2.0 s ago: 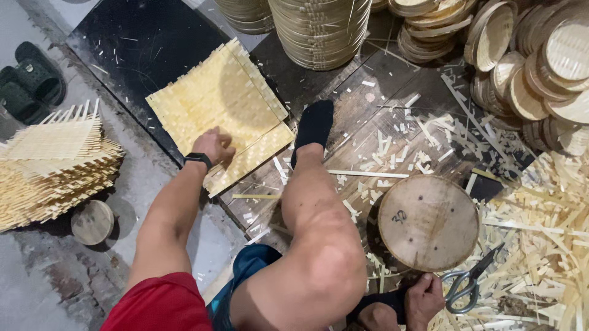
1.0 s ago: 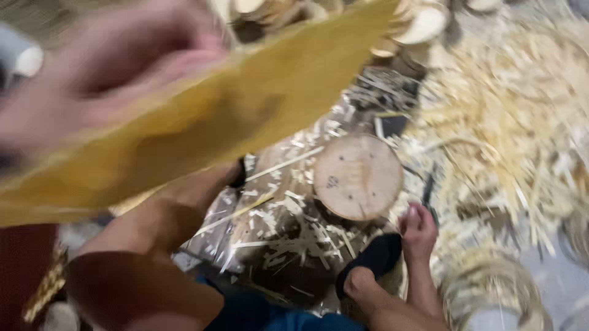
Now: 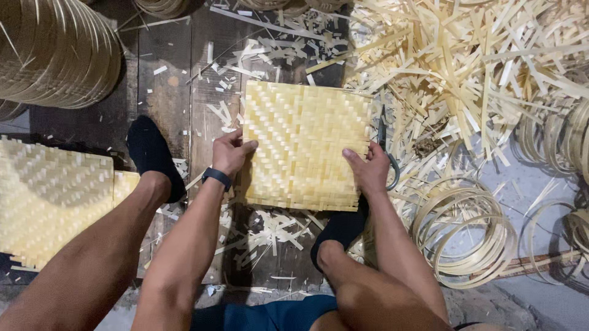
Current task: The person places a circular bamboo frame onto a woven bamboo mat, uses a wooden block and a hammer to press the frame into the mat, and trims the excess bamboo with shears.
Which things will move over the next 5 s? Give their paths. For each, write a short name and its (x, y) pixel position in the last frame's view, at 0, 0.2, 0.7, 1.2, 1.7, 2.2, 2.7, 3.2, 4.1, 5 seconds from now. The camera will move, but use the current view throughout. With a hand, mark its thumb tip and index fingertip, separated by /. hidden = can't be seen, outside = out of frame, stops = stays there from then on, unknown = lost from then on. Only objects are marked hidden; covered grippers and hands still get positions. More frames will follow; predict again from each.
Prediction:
woven bamboo mat: (306, 146) (303, 146) (305, 127) (308, 126) (307, 125) (296, 116) stops
circular bamboo frame: hidden hidden hidden hidden hidden hidden (436, 121) (337, 145) (335, 207) (312, 132)
left hand: (256, 143)/(250, 129) (254, 141)/(244, 127) (288, 151)/(275, 148) (301, 167)/(303, 163) (304, 170)/(309, 172) (327, 201)/(319, 208) (327, 77)/(339, 75) (285, 72)/(298, 90) (307, 91)/(299, 143) (239, 66)/(237, 88)
right hand: (346, 152)/(360, 143) (348, 154)/(362, 146) (351, 134)/(363, 129) (357, 131)/(369, 123) (440, 219)/(443, 216) (467, 210)/(469, 202) (554, 142)/(526, 143) (427, 106)/(423, 94) (310, 139)/(332, 137) (416, 100)/(401, 133)

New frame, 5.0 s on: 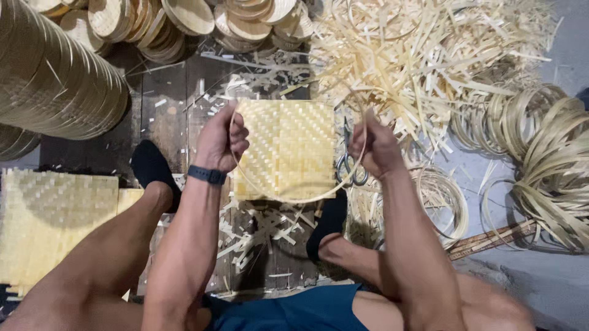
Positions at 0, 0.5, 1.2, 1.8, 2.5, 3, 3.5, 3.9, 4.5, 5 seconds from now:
woven bamboo mat: (283, 150) (283, 150) (283, 150) (283, 150) (283, 150) (283, 150) (283, 150) (287, 132) (286, 139) (289, 140)
circular bamboo frame: (298, 145) (301, 151) (298, 146) (286, 150) (292, 152) (291, 152) (289, 153) (289, 144) (289, 150) (291, 152)
left hand: (237, 102)/(237, 117) (245, 108)/(249, 122) (233, 128)/(236, 145) (241, 148)/(237, 141) (249, 153)/(243, 150) (250, 155)/(243, 149) (246, 156)/(240, 152) (277, 113)/(275, 99) (282, 108)/(281, 105) (284, 106)/(283, 103)
right hand: (372, 110)/(368, 138) (368, 113)/(369, 137) (364, 114)/(364, 136) (328, 142)/(329, 137) (332, 148)/(336, 146) (332, 148)/(336, 146) (331, 146)/(335, 145) (270, 189)/(272, 153) (274, 190)/(268, 164) (264, 186)/(265, 171)

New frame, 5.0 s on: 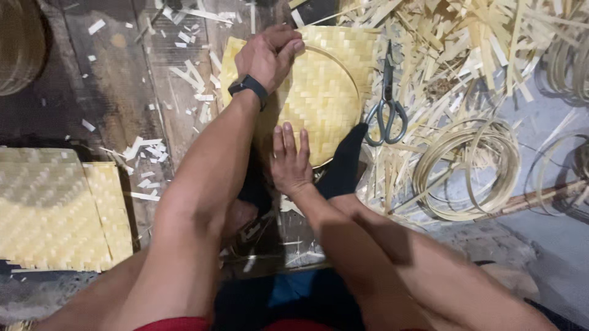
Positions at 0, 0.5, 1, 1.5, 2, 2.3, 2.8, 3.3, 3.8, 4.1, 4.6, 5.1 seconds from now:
woven bamboo mat: (306, 94) (298, 102) (298, 110) (289, 112) (291, 110) (301, 112) (295, 108) (295, 99) (299, 121) (296, 119) (291, 120) (283, 118)
circular bamboo frame: (306, 107) (299, 108) (298, 113) (297, 113) (300, 108) (301, 112) (295, 108) (297, 105) (297, 124) (296, 123) (291, 118) (283, 118)
round wooden block: hidden hidden hidden hidden hidden hidden hidden hidden (297, 123) (301, 122) (292, 115) (284, 118)
dark metal shears: (387, 101) (387, 101) (387, 101) (387, 101) (387, 101) (387, 101) (387, 101) (387, 101) (387, 101) (389, 107) (387, 144) (352, 125)
left hand: (301, 41)/(298, 31) (302, 35)/(292, 41) (303, 36)/(291, 52) (258, 24)/(254, 19) (242, 58)/(248, 74) (228, 65)/(234, 81) (219, 106)/(216, 108) (193, 110)/(213, 99) (276, 97)/(241, 91) (336, 118)/(293, 73) (322, 136)/(269, 82) (315, 134)/(270, 80)
right hand: (271, 155)/(272, 136) (317, 48)/(318, 37) (344, 58)/(342, 70) (270, 36)/(268, 36) (249, 51)/(272, 56) (375, 51)/(381, 44) (394, 147)/(396, 142) (400, 115)/(378, 111) (367, 128)/(368, 124) (382, 141)/(402, 125) (376, 160)/(390, 163) (356, 135)/(372, 131)

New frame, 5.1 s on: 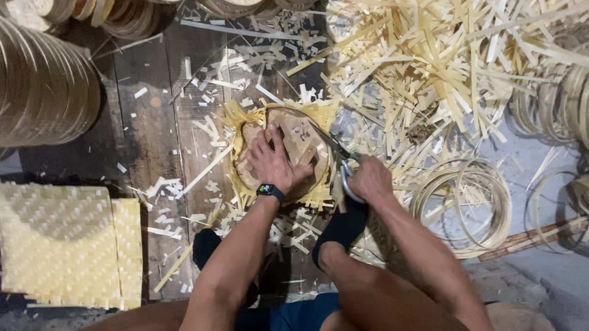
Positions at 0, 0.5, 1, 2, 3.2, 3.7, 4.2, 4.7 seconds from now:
dark metal shears: (342, 161) (344, 155) (353, 150) (340, 139) (352, 147) (350, 146) (354, 144) (356, 147)
left hand: (309, 168)/(269, 124) (309, 169)/(275, 123) (302, 185)/(285, 129) (313, 188)/(297, 160) (313, 178)/(283, 147) (311, 188)/(295, 149) (303, 192)/(303, 154) (299, 188)/(311, 166)
right hand: (346, 169)/(361, 166) (352, 159)/(364, 161) (358, 153)/(368, 149) (343, 150)/(363, 152) (362, 156)/(376, 152) (360, 150)/(366, 147) (364, 150)/(367, 144) (359, 154)/(367, 140)

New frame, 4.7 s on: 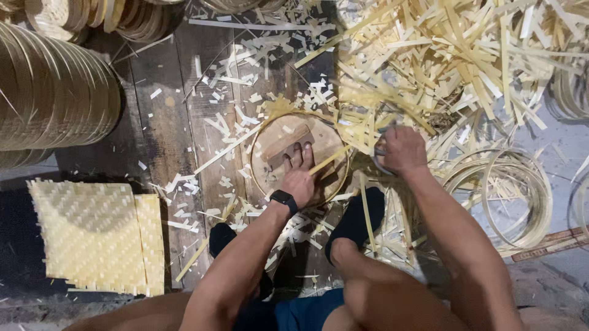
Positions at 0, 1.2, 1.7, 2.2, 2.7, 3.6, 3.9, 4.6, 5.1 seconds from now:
dark metal shears: (375, 140) (361, 136) (356, 131) (357, 131) (364, 137) (421, 137) stops
left hand: (316, 184)/(328, 161) (308, 204)/(310, 188) (328, 155)/(286, 135) (327, 172)/(300, 135) (324, 182)/(306, 139) (309, 117)/(301, 113) (306, 113)/(298, 110) (262, 149)/(256, 147) (271, 176)/(274, 176)
right hand: (380, 146)/(389, 132) (369, 127)/(382, 123) (371, 139)/(374, 135) (366, 144)/(376, 140) (370, 136)/(376, 135) (340, 160)/(346, 165) (341, 161)/(346, 167) (350, 172)/(353, 174) (342, 176)/(341, 184)

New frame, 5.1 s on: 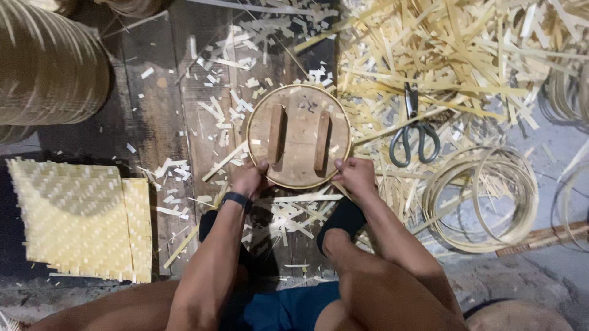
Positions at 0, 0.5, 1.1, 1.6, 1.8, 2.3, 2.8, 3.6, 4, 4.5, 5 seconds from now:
woven bamboo mat: (299, 136) (299, 127) (309, 125) (290, 106) (237, 107) (262, 128) (289, 129) outside outside outside hidden
circular bamboo frame: (299, 136) (299, 127) (311, 128) (290, 111) (237, 107) (262, 128) (290, 129) outside outside outside hidden
round wooden block: (299, 136) (299, 128) (314, 142) (322, 153) (341, 167) (327, 132) (312, 137) (289, 144) stops
left hand: (264, 159)/(267, 160) (272, 166)/(276, 164) (282, 158)/(280, 132) (261, 105)/(263, 92) (177, 78)/(192, 85) (203, 91)/(209, 97) (323, 159)/(316, 138) outside outside outside (152, 230)/(98, 221)
right hand: (335, 161)/(335, 170) (337, 155)/(337, 164) (323, 142)/(323, 134) (343, 166)/(335, 143) (371, 176)/(353, 149) (344, 154)/(331, 146) (347, 194)/(352, 194) (341, 194)/(344, 191) (342, 190)/(344, 187) stops

